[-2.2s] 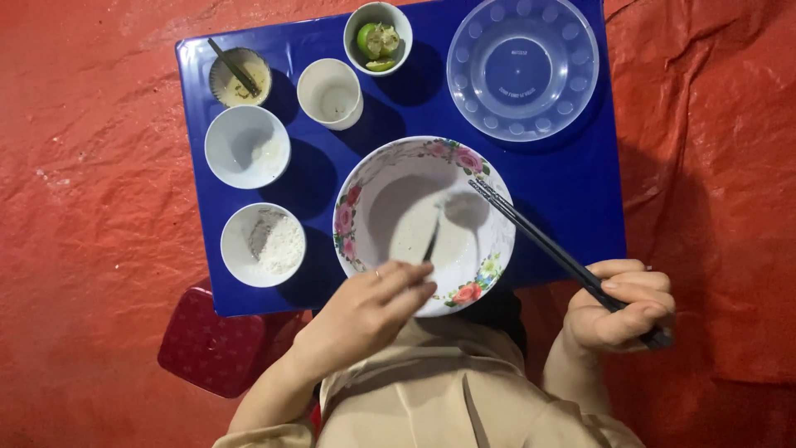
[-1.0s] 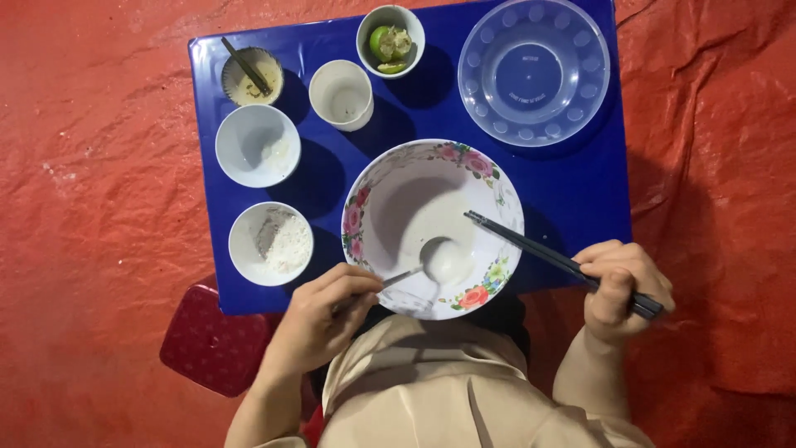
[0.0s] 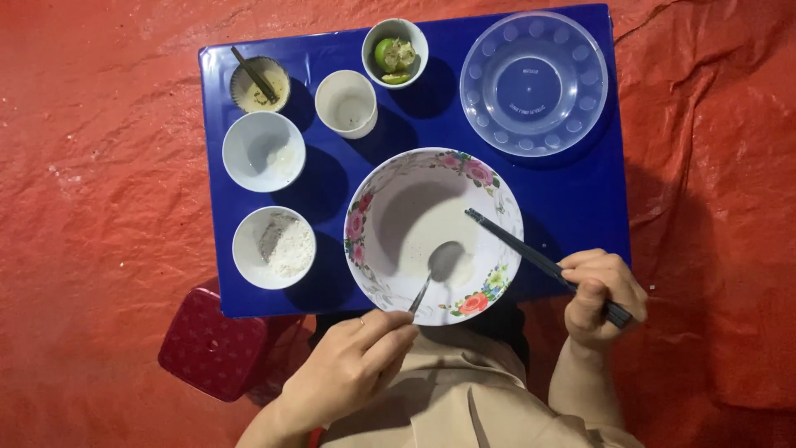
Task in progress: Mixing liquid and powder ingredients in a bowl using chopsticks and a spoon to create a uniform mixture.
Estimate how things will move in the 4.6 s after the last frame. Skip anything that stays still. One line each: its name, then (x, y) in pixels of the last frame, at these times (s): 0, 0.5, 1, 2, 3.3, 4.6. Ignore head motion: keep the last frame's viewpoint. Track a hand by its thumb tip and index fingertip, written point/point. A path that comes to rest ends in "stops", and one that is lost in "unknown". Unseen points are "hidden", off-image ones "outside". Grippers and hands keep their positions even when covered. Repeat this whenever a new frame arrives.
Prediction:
metal spoon: (429, 280) (383, 231) (385, 223) (378, 222) (381, 230) (393, 234)
pair of black chopsticks: (547, 266) (537, 281) (501, 298) (496, 296) (506, 293) (507, 298)
left hand: (406, 343)/(413, 330) (355, 326)/(363, 309) (353, 329)/(358, 318) (347, 315)/(354, 307) (348, 330)/(357, 317) (371, 341)/(377, 324)
right hand: (592, 282)/(571, 280) (621, 345)/(592, 318) (533, 381)/(528, 344) (547, 360)/(527, 330) (550, 349)/(533, 321) (575, 377)/(547, 334)

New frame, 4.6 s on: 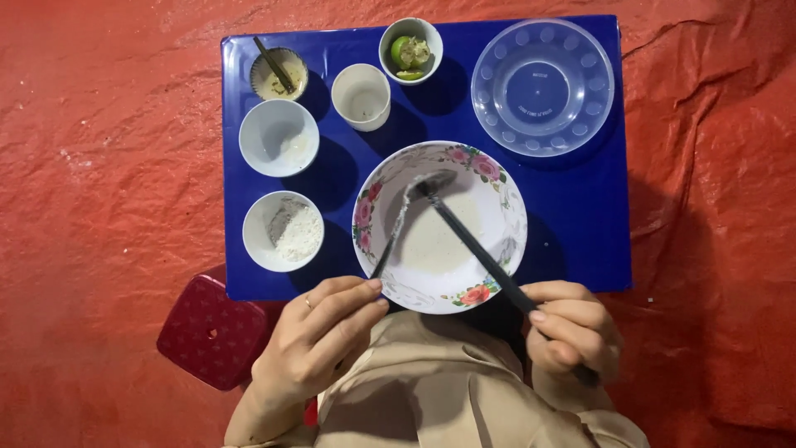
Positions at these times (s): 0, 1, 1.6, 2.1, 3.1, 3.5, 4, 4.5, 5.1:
metal spoon: (402, 217) (382, 216) (386, 222) (420, 239) (451, 238) (439, 231) stops
pair of black chopsticks: (507, 285) (509, 286) (532, 268) (558, 275) (580, 278) stops
left hand: (375, 318)/(382, 301) (355, 311)/(360, 297) (368, 292)/(374, 282) (384, 284)/(394, 278) (422, 277)/(430, 270) (419, 271)/(425, 267) (421, 278)/(427, 272) (417, 280)/(421, 271) (418, 283)/(425, 280)
right hand: (570, 359)/(545, 322) (571, 342)/(544, 315) (575, 287)/(558, 287) (613, 285)/(584, 290) (658, 308)/(620, 302) (651, 306)/(616, 301) stops

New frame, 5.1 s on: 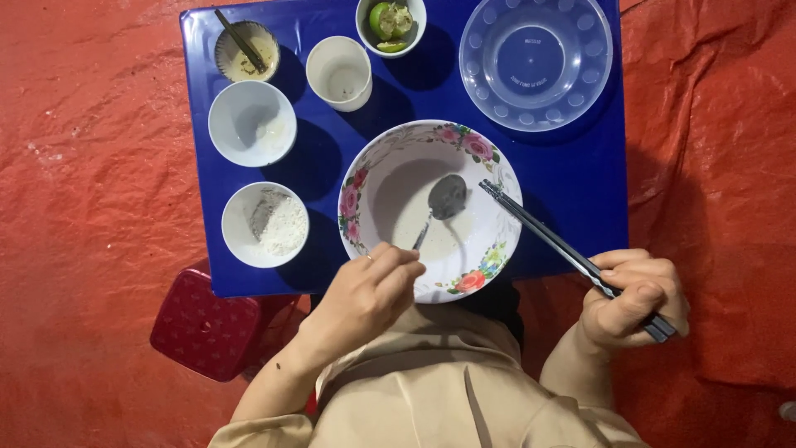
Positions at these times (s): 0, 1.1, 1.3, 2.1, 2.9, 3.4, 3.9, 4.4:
metal spoon: (430, 218) (379, 203) (408, 197) (378, 198) (398, 206) (394, 184) (395, 255) (360, 193)
pair of black chopsticks: (575, 258) (567, 255) (566, 256) (540, 242) (541, 251) (534, 251) (542, 242) (534, 245)
left hand: (410, 272)/(417, 268) (355, 230)/(355, 224) (388, 230)/(387, 221) (358, 225)/(367, 221) (352, 296)/(358, 288) (360, 232)/(376, 231) (360, 269)/(374, 263) (342, 253)/(348, 245)
right hand: (653, 285)/(616, 281) (639, 278)/(604, 277) (638, 280)/(605, 277) (592, 230)/(561, 253) (600, 240)/(567, 255) (587, 232)/(556, 259) (593, 229)/(562, 250) (584, 233)/(559, 250)

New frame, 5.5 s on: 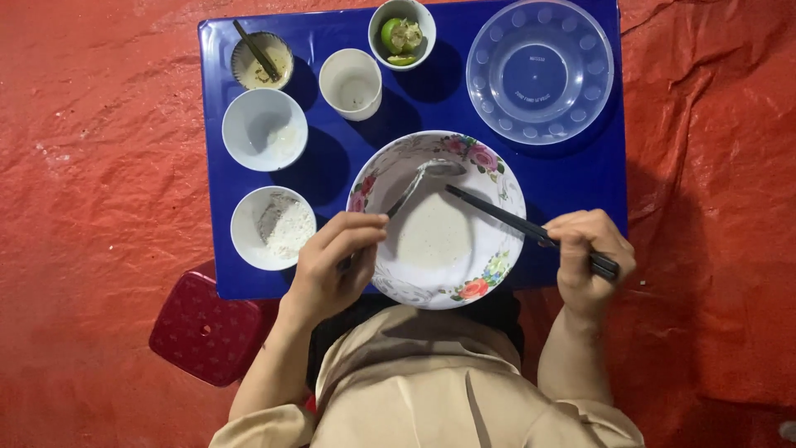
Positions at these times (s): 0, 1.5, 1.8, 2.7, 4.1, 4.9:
metal spoon: (409, 189) (387, 261) (340, 288) (197, 256) (193, 263) (394, 227)
pair of black chopsticks: (531, 229) (572, 261) (573, 261) (577, 257) (575, 258) (569, 259)
left hand: (373, 237)/(391, 234) (371, 360)/(378, 340) (275, 343)/(304, 323) (214, 294)/(217, 283) (180, 310)/(192, 302) (354, 246)/(359, 240)
right hand: (571, 226)/(553, 240) (645, 266)/(610, 277) (660, 274)/(619, 279) (665, 270)/(627, 279) (661, 271)/(623, 280) (653, 271)/(612, 277)

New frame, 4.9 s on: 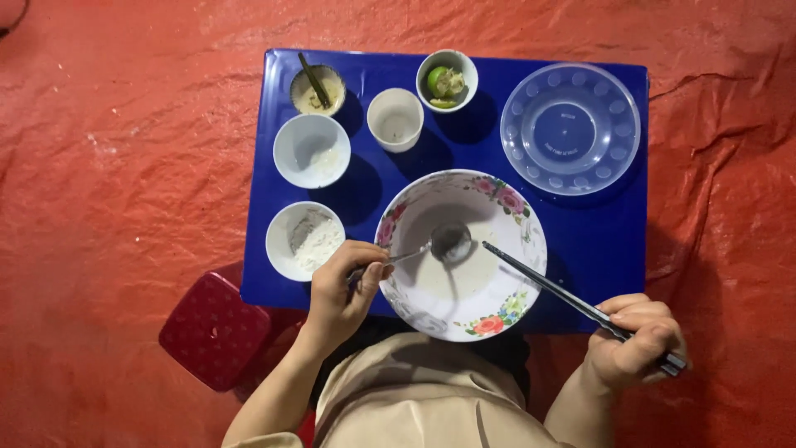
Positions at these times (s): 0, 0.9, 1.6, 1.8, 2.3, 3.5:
pair of black chopsticks: (581, 305) (578, 300) (577, 297) (570, 292) (562, 291) (557, 286)
white plastic cup: (396, 119) (396, 119) (395, 109) (408, 127) (470, 199) (478, 203)
left hand: (378, 265)/(383, 260) (375, 172)/(381, 99) (386, 145)/(405, 68) (401, 165)/(428, 79) (460, 189)/(503, 165) (485, 196)/(516, 184)
right hand: (663, 327)/(622, 329) (658, 316)/(616, 321) (655, 313)/(613, 319) (643, 305)/(606, 312) (634, 303)/(595, 309) (615, 297)/(582, 297)

